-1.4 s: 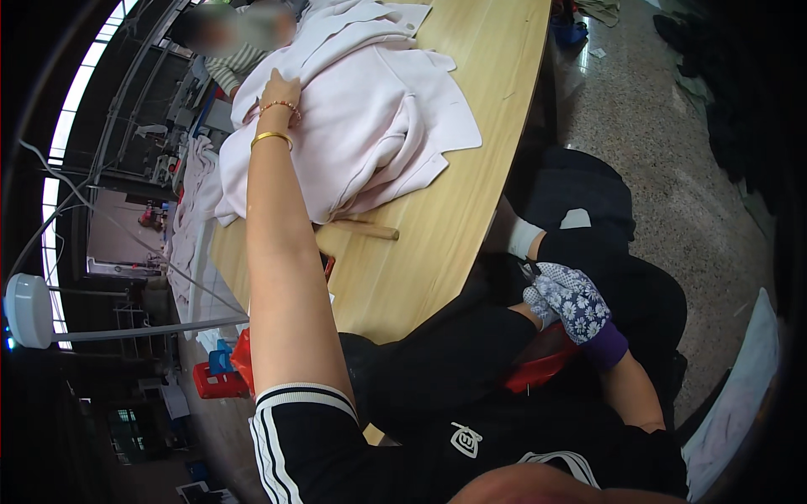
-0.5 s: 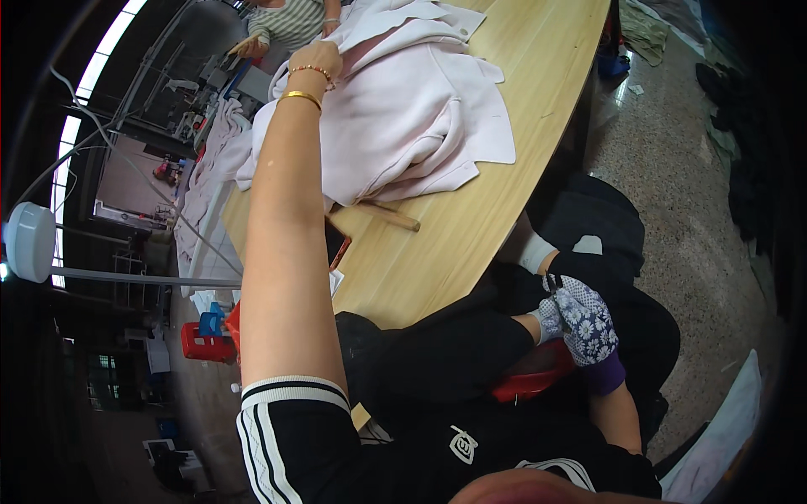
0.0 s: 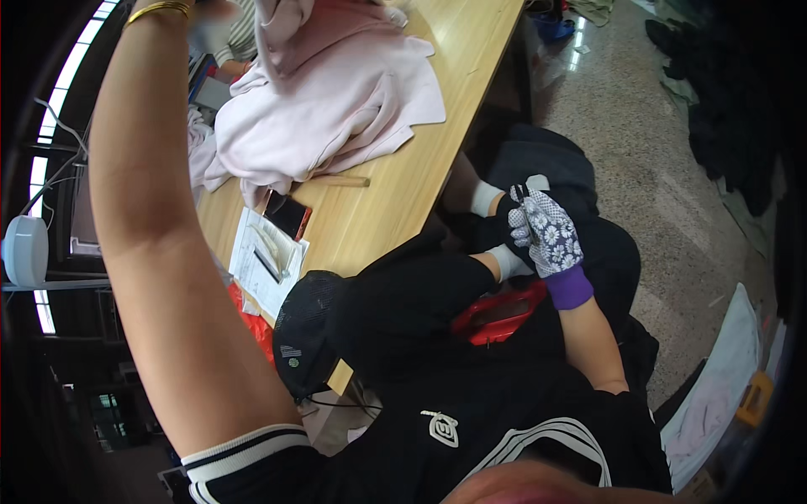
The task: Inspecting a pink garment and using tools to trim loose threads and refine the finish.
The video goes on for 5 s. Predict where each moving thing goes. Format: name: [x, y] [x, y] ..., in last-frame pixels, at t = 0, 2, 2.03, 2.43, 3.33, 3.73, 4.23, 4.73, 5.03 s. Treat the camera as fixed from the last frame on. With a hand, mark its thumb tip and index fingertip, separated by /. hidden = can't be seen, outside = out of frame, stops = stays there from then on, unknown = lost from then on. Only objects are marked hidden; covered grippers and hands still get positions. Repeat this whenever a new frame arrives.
pale pink knit garment: [296, 31] [384, 290] [389, 284] [425, 299] [454, 295] [435, 294] [434, 300] stops
black thread snips: [521, 198] hidden hidden [559, 309] hidden hidden [519, 180] [515, 186] [512, 192]
left hand: outside [251, 251]/[245, 229] [249, 244]/[244, 222] [479, 204]/[472, 183] [574, 155]/[567, 155] [438, 137]/[456, 143] [474, 167]/[486, 168] [483, 171]/[492, 184] [480, 172]/[488, 189]
right hand: [534, 205]/[522, 200] [510, 249]/[508, 213] [514, 254]/[512, 218] [573, 305]/[574, 270] [597, 270]/[590, 250] [532, 159]/[527, 121] [528, 200]/[525, 163] [522, 214]/[513, 190] [544, 208]/[543, 180]

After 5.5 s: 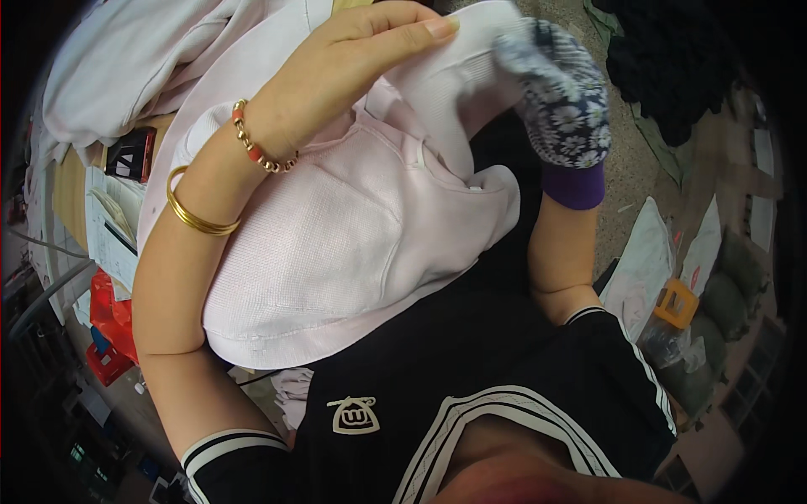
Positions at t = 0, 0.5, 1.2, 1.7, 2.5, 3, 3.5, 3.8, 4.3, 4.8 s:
pale pink knit garment: [353, 220] [347, 225] [341, 232] [339, 234] [346, 229] [344, 226] [341, 227] [342, 228] [345, 232] [351, 222]
black thread snips: hidden hidden [470, 68] [543, 64] [636, 74] [563, 68] [477, 74] [477, 78] [567, 75] [641, 85]
left hand: [436, 27]/[452, 43] [424, 52]/[437, 50] [423, 43]/[431, 11] [429, 52]/[450, 19] [432, 59]/[440, 61] [415, 47]/[428, 55] [419, 54]/[432, 61] [422, 58]/[433, 64] [437, 67]/[444, 73] [419, 61]/[425, 72]
right hand: [497, 63]/[496, 26] [547, 36]/[556, 12] [451, 100]/[455, 49] [469, 93]/[461, 60] [576, 74]/[578, 47] [509, 62]/[529, 26] [460, 99]/[467, 52] [459, 102]/[468, 54] unknown

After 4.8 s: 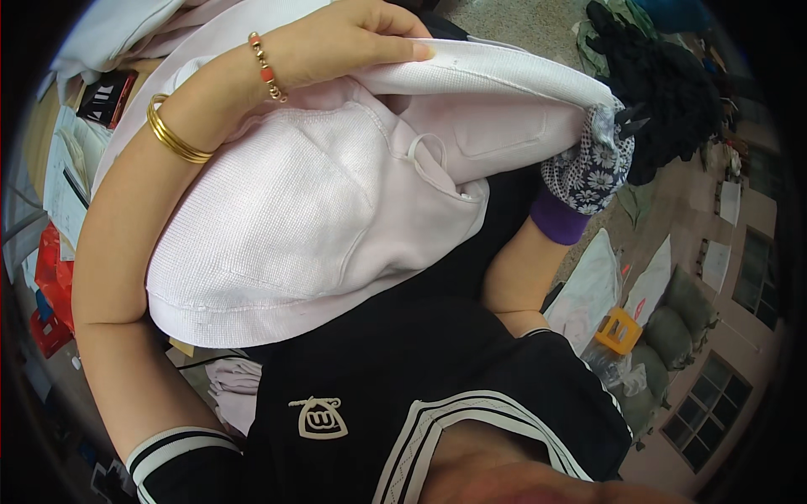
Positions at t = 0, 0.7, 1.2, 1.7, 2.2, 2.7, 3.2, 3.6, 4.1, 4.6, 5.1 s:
pale pink knit garment: [322, 202] [326, 191] [319, 194] [320, 198] [319, 205] [311, 190] [304, 193] [302, 196] [287, 216] [286, 166] [286, 166]
black thread snips: [630, 121] [495, 75] [468, 64] [467, 64] [498, 77] [469, 57] [419, 29] [395, 29] [459, 40] [498, 52] [494, 18]
left hand: [432, 54]/[432, 67] [418, 21]/[420, 43] [421, 26]/[420, 46] [419, 29]/[419, 46] [431, 49]/[417, 59] outside/[362, 9] outside/[357, 8] outside/[360, 15] [350, 163]/[339, 156] outside [86, 112]/[90, 103]
right hand: [576, 107]/[585, 88] [476, 98]/[496, 52] [449, 86]/[458, 50] [449, 88]/[467, 50] [448, 95]/[468, 67] [528, 54]/[541, 44] [395, 55]/[406, 4] [391, 59]/[397, 13] [481, 45]/[492, 17] [487, 62]/[494, 42] [482, 30]/[493, 4]

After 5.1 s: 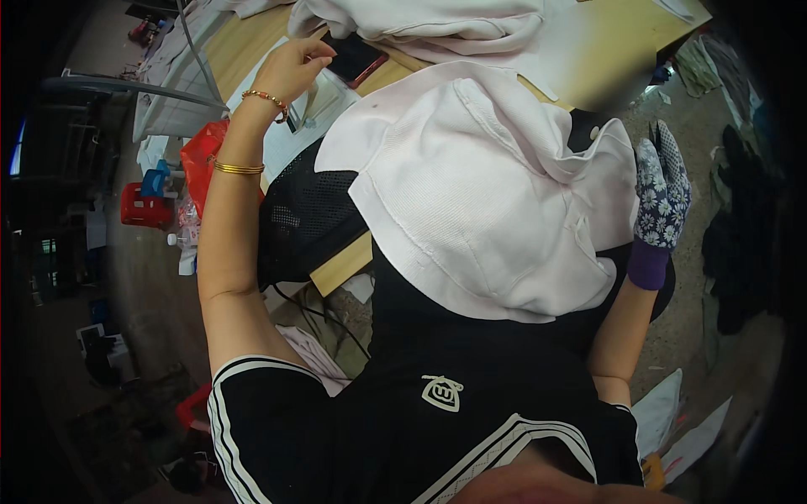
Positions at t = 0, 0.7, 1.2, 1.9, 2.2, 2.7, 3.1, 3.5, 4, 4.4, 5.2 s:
pale pink knit garment: [485, 195] [485, 195] [485, 195] [485, 195] [485, 195] [478, 197] [606, 183] [580, 211] [568, 220] [559, 205] [588, 214]
black thread snips: [656, 139] [491, 76] [471, 44] hidden hidden hidden hidden [420, 88] stops
tapered wooden stick: hidden hidden [440, 26] [566, 39] [572, 71] [528, 112] [756, 261] [668, 214] [646, 169] [634, 149] [663, 188]
left hand: [329, 54]/[331, 50] [434, 75]/[433, 72] [415, 36]/[409, 29] unknown
right hand: [646, 146]/[656, 125] [497, 85]/[492, 69] [481, 57]/[458, 36] [493, 8]/[469, 3] [599, 35]/[552, 11] [539, 161]/[535, 136] [763, 281]/[757, 216] [653, 232]/[664, 217] [636, 183]/[651, 159] [623, 167]/[636, 147] [637, 199]/[644, 178]

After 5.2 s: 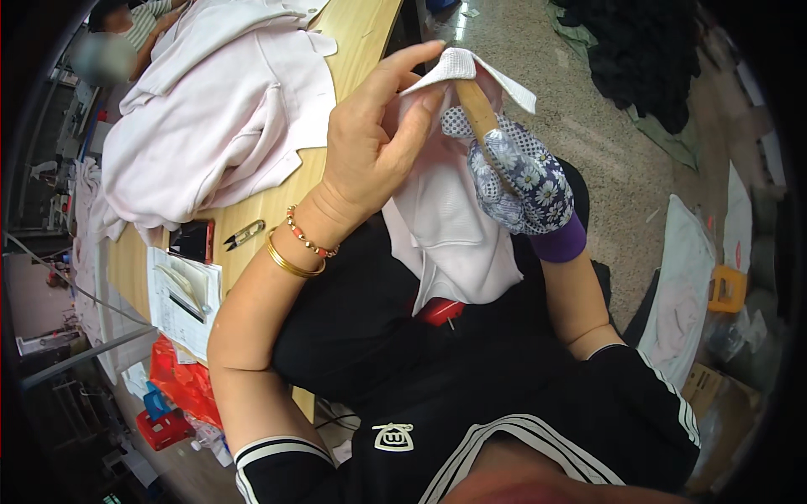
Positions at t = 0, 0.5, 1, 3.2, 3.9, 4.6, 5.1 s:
pale pink knit garment: [448, 202] [439, 210] [433, 223] [443, 239] [441, 248] [442, 245] [446, 241]
tapered wooden stick: [480, 120] [485, 122] [507, 108] [477, 125] [497, 116] [485, 120] [482, 112]
left hand: [427, 101]/[429, 52] [413, 101]/[433, 70] [437, 115]/[454, 81] [438, 121]/[438, 86] [466, 131]/[466, 95] [457, 128]/[452, 100] [439, 117]/[437, 97]
right hand: [466, 155]/[455, 132] [463, 153]/[472, 93] [518, 141]/[464, 113] [483, 170]/[460, 150] [531, 179]/[489, 162] [520, 136]/[508, 139] [470, 157]/[476, 123]

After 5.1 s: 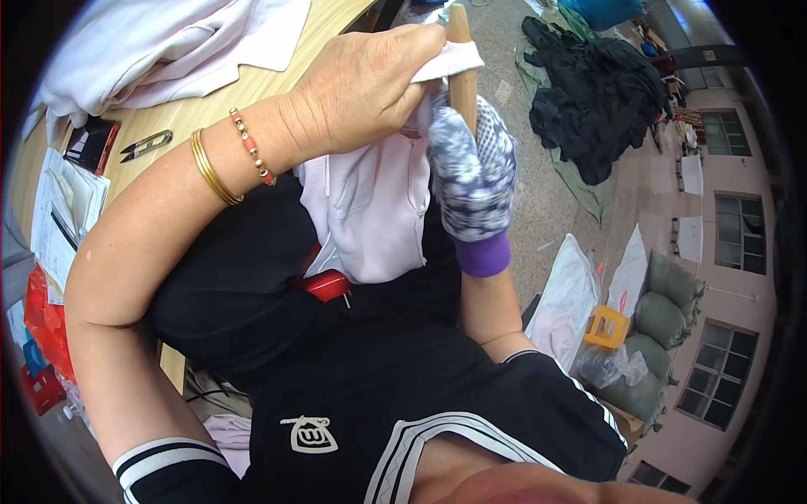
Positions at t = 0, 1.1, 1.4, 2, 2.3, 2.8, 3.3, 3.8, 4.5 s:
pale pink knit garment: [372, 202] [365, 140] [395, 133] [385, 127] [378, 133] [397, 152] [396, 181] [374, 200] [365, 205]
tapered wooden stick: [463, 86] [459, 127] [456, 84] [430, 77] [427, 77] [415, 68] [442, 109] [448, 106] [472, 102]
left hand: [422, 72]/[431, 54] [390, 8]/[393, 15] [403, 1]/[403, 9] [400, 11]/[402, 12] [401, 16]/[403, 13] [419, 38]/[441, 26] [421, 79]/[474, 61] [405, 80]/[447, 49] [446, 91]/[451, 60]
right hand: [434, 122]/[448, 94] [466, 158]/[458, 149] [465, 131]/[467, 99] [434, 126]/[445, 84] [423, 134]/[425, 103] [398, 117]/[406, 86] [411, 145]/[419, 110] [404, 160]/[423, 117] [523, 168]/[509, 194]

